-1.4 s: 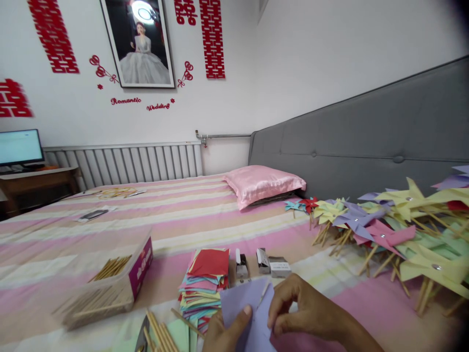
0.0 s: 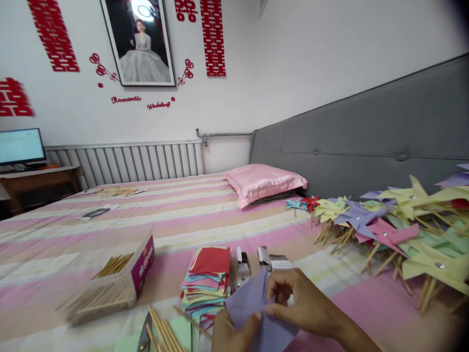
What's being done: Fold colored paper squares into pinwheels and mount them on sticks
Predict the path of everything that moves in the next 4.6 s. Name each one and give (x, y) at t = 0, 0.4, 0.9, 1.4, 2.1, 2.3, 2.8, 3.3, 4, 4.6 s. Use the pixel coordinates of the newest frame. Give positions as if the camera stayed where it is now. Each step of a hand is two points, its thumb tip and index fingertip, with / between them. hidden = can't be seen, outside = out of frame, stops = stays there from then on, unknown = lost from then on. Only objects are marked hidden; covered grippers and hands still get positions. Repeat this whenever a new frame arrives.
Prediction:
purple paper pinwheel: (261, 315) (258, 309) (259, 310) (238, 301) (242, 302) (241, 301) (242, 299) (245, 299) (247, 298) (261, 313)
right hand: (272, 311)/(272, 307) (268, 302)/(257, 257) (267, 303)/(256, 258) (273, 293)/(264, 288) (258, 326)/(256, 320) (254, 313)/(258, 312) (249, 295)/(259, 300) (251, 290)/(263, 298) (252, 289)/(262, 281) (268, 313)/(259, 280)

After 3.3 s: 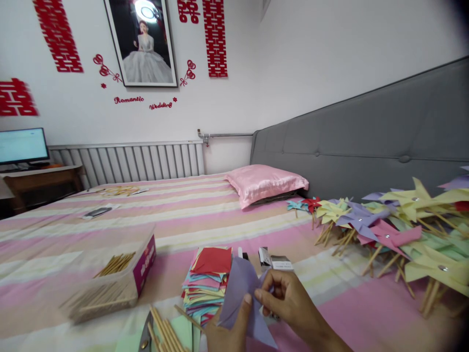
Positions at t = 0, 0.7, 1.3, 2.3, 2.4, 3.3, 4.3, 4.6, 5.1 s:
purple paper pinwheel: (246, 299) (249, 298) (262, 314) (230, 299) (230, 300) (240, 299) (244, 297) (245, 296) (258, 300)
left hand: (250, 295)/(250, 301) (252, 294)/(249, 294) (258, 304)/(263, 314) (230, 289)/(229, 292) (230, 290)/(230, 289) (242, 293)/(241, 301) (248, 296)/(246, 301) (243, 293)/(241, 295) (255, 298)/(257, 301)
right hand: (252, 290)/(264, 298) (254, 289)/(264, 281) (269, 313)/(261, 280) (260, 311)/(250, 308) (258, 332)/(239, 322) (247, 304)/(253, 315) (246, 295)/(260, 306) (252, 290)/(262, 268) (261, 287)/(260, 263)

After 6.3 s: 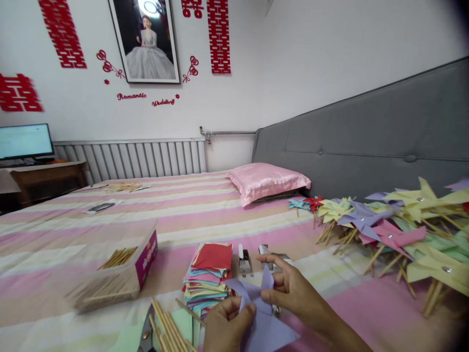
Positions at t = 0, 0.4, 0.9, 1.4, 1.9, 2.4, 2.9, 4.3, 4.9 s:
purple paper pinwheel: (258, 310) (257, 310) (231, 296) (236, 292) (239, 286) (241, 282) (231, 284) (236, 290) (236, 291)
left hand: (258, 302)/(255, 309) (255, 302)/(254, 309) (228, 288)/(226, 294) (238, 289)/(234, 293) (239, 290)/(237, 291) (247, 289)/(242, 287) (230, 286)/(226, 285) (232, 289)/(230, 292) (232, 288)/(232, 294)
right hand: (261, 295)/(256, 259) (262, 276)/(263, 257) (259, 347)/(239, 322) (243, 314)/(245, 320) (246, 293)/(254, 302) (247, 291)/(254, 303) (260, 276)/(262, 277) (269, 296)/(263, 302) (274, 292)/(267, 298)

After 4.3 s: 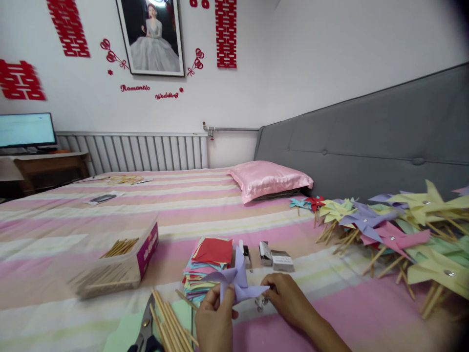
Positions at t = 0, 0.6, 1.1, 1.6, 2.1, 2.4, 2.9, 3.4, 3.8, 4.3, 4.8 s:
purple paper pinwheel: (236, 284) (236, 284) (240, 282) (243, 280) (247, 279) (248, 279) (251, 281) stops
silver thumbtack: hidden (268, 290) (268, 273) (247, 295) hidden hidden hidden hidden hidden hidden hidden
left hand: (232, 282)/(230, 285) (233, 281)/(232, 287) (239, 282)/(236, 286) (249, 288)/(246, 295) (251, 287)/(250, 295) (250, 288)/(250, 296) (249, 288)/(250, 294) (252, 291)/(252, 293) (252, 292)/(252, 294) (252, 294)/(253, 295) (257, 290)/(253, 291)
right hand: (268, 290)/(262, 296) (273, 287)/(266, 292) (271, 272)/(268, 276) (249, 294)/(244, 300) (253, 287)/(252, 294) (252, 285)/(252, 295) (253, 284)/(259, 271) (252, 286)/(242, 280) (250, 289)/(243, 283) (253, 285)/(249, 287) (253, 281)/(249, 283)

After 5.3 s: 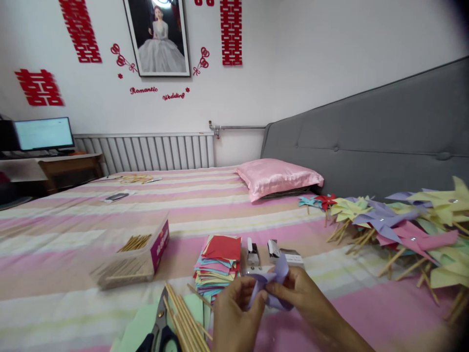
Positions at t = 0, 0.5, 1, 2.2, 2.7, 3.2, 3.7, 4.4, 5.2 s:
purple paper pinwheel: (270, 284) (279, 295) (273, 319) (268, 317) (269, 317) (270, 317) (274, 311) (260, 242) hidden
wooden stick: (201, 297) (212, 311) (238, 289) (248, 302) (248, 301) (247, 303) (255, 306) (259, 280) hidden
silver thumbtack: hidden hidden hidden (264, 301) (263, 301) (263, 301) (261, 269) (260, 240) hidden
left hand: (264, 291)/(260, 282) (212, 318)/(224, 315) (244, 292)/(252, 292) (249, 304)/(258, 312) (249, 306)/(258, 308) (247, 305)/(255, 320) (257, 308)/(266, 318) (266, 285)/(269, 293) unknown
right hand: (265, 284)/(264, 281) (278, 295)/(276, 294) (266, 311)/(268, 317) (270, 305)/(269, 309) (269, 305)/(269, 309) (271, 303)/(271, 311) (277, 296)/(278, 302) (315, 238)/(296, 240) (331, 303)/(315, 308)

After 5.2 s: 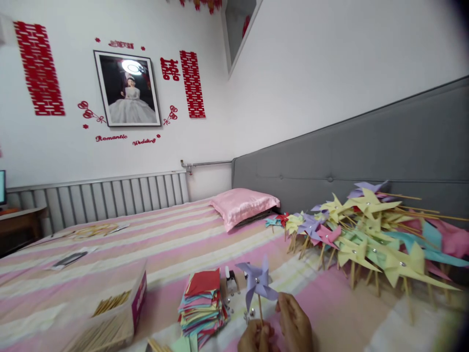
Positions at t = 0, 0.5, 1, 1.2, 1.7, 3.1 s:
purple paper pinwheel: hidden hidden (247, 282) (247, 283) (235, 306) (235, 308)
wooden stick: hidden hidden (255, 312) (258, 323) (251, 343) (250, 344)
silver thumbtack: hidden hidden (247, 282) (247, 283) (235, 306) (234, 310)

